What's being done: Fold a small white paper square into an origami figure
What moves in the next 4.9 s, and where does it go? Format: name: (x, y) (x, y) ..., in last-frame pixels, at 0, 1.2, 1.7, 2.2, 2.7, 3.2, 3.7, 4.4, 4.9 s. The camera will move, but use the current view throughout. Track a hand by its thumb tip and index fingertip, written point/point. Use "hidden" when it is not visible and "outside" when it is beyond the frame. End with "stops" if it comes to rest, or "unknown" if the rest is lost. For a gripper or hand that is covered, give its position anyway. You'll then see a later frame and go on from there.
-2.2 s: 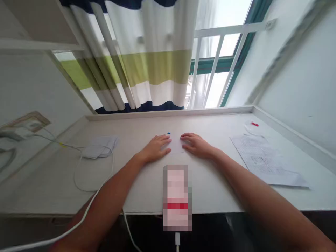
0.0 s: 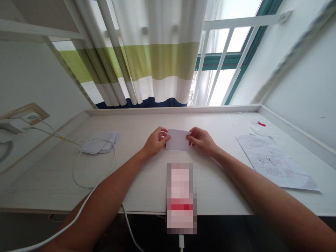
small white paper square: (177, 140) (182, 148) (181, 141) (182, 145) (183, 145) (181, 141) (178, 138) (178, 139) (183, 146)
left hand: (172, 136)/(168, 134) (177, 145)/(173, 138) (179, 140)/(175, 142) (180, 141)/(176, 146) (182, 143)/(177, 144) (180, 141)/(175, 142) (178, 137)/(176, 143) (178, 137)/(175, 145) (183, 145)/(178, 151)
right hand: (186, 135)/(189, 136) (182, 142)/(183, 142) (183, 134)/(184, 139) (184, 134)/(184, 139) (186, 131)/(184, 137) (181, 135)/(182, 143) (178, 138)/(178, 147) (181, 136)/(185, 148) (186, 133)/(190, 145)

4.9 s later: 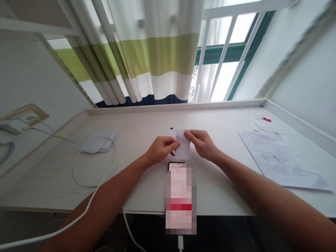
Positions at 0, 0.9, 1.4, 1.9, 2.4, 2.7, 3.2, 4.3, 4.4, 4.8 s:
small white paper square: (182, 144) (174, 138) (180, 137) (179, 137) (178, 140) (180, 146) (180, 139) (178, 140) (178, 139) (176, 136)
left hand: (182, 143)/(177, 150) (179, 138)/(173, 141) (183, 143)/(174, 147) (176, 136)/(174, 135) (168, 135)/(172, 140) (179, 145)/(176, 138) (178, 139)/(175, 143) (176, 135)/(175, 141) stops
right hand: (185, 131)/(190, 143) (175, 139)/(174, 137) (177, 135)/(177, 144) (182, 135)/(180, 137) (191, 134)/(193, 137) (181, 139)/(180, 143) (182, 135)/(183, 138) (181, 136)/(183, 144) (181, 134)/(184, 144) (178, 137)/(185, 149)

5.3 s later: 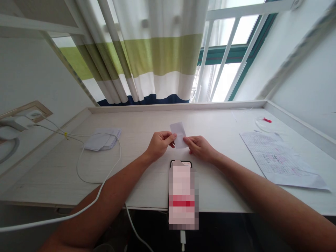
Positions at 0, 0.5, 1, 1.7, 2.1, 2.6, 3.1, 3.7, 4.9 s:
small white paper square: (179, 135) (184, 145) (178, 134) (181, 132) (181, 133) (182, 134) (181, 140) (182, 136) (189, 145)
left hand: (179, 133)/(177, 141) (185, 144)/(179, 149) (179, 134)/(173, 141) (180, 135)/(171, 142) (176, 133)/(172, 134) (174, 132)/(175, 131) (175, 134)/(175, 135) (184, 143)/(179, 140) (185, 147)/(183, 148)
right hand: (182, 137)/(189, 150) (187, 131)/(191, 144) (177, 141)/(178, 131) (182, 137)/(179, 139) (189, 131)/(184, 132) (189, 133)/(185, 132) (192, 137)/(190, 137) (183, 140)/(183, 141) (190, 127)/(188, 131)

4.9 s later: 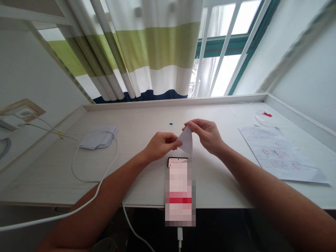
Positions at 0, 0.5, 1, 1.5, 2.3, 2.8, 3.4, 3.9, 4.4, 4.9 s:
small white paper square: (186, 141) (186, 142) (187, 144) (182, 137) (178, 138) (176, 130) (176, 130) (177, 130) (178, 137) (180, 142)
left hand: (183, 143)/(181, 145) (183, 143)/(180, 145) (185, 141)/(186, 143) (180, 134)/(180, 138) (170, 124)/(171, 126) (163, 120)/(163, 121) (163, 121)/(162, 121) (164, 121)/(164, 121) (170, 124)/(170, 126) (178, 132)/(179, 135)
right hand: (187, 122)/(185, 126) (186, 124)/(185, 128) (184, 126)/(186, 130) (182, 128)/(181, 132) (180, 132)/(180, 137) (187, 126)/(188, 127) (190, 124)/(189, 128) (189, 123)/(190, 131) (184, 133)/(186, 137) (182, 134)/(186, 140)

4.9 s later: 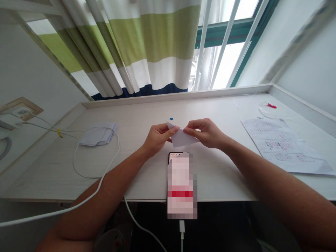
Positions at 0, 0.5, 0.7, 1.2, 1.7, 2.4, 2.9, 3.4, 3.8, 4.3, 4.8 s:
small white paper square: (180, 137) (177, 128) (177, 124) (179, 125) (180, 127) (181, 127) (179, 126) (179, 125) (180, 131) stops
left hand: (178, 127)/(180, 129) (177, 126)/(174, 130) (174, 125)/(172, 128) (172, 125)/(163, 131) (177, 132)/(173, 121) (178, 132)/(177, 123) (173, 129)/(171, 119) (173, 126)/(173, 121) (177, 131)/(180, 128) (178, 132)/(180, 129) (174, 130)/(176, 128)
right hand: (183, 129)/(187, 135) (176, 143)/(173, 117) (184, 125)/(181, 120) (187, 121)/(193, 126) (186, 119)/(190, 124) (187, 122)/(187, 110) (186, 126)/(184, 118) (187, 124)/(186, 124) (182, 129)/(181, 130) (182, 130)/(180, 132) (186, 128)/(183, 130)

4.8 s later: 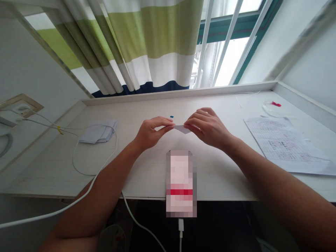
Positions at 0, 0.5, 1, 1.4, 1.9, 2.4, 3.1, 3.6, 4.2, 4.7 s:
small white paper square: (182, 129) (181, 124) (183, 118) (187, 128) (176, 119) (178, 119) (179, 117) (179, 119) (179, 115) (179, 118)
left hand: (174, 127)/(177, 126) (169, 121)/(171, 121) (169, 118)/(169, 118) (175, 122)/(176, 114) (170, 118)/(168, 116) (172, 121)/(170, 114) (169, 121)/(168, 116) (168, 121)/(169, 120) (169, 120)/(167, 112) (167, 119)/(167, 114)
right hand: (186, 125)/(184, 128) (195, 117)/(196, 121) (195, 111)/(193, 123) (190, 121)/(187, 123) (187, 123)/(186, 111) (189, 121)/(189, 115) (190, 118)/(191, 115) (191, 116)/(190, 115) (193, 115)/(193, 112) (192, 116)/(192, 113)

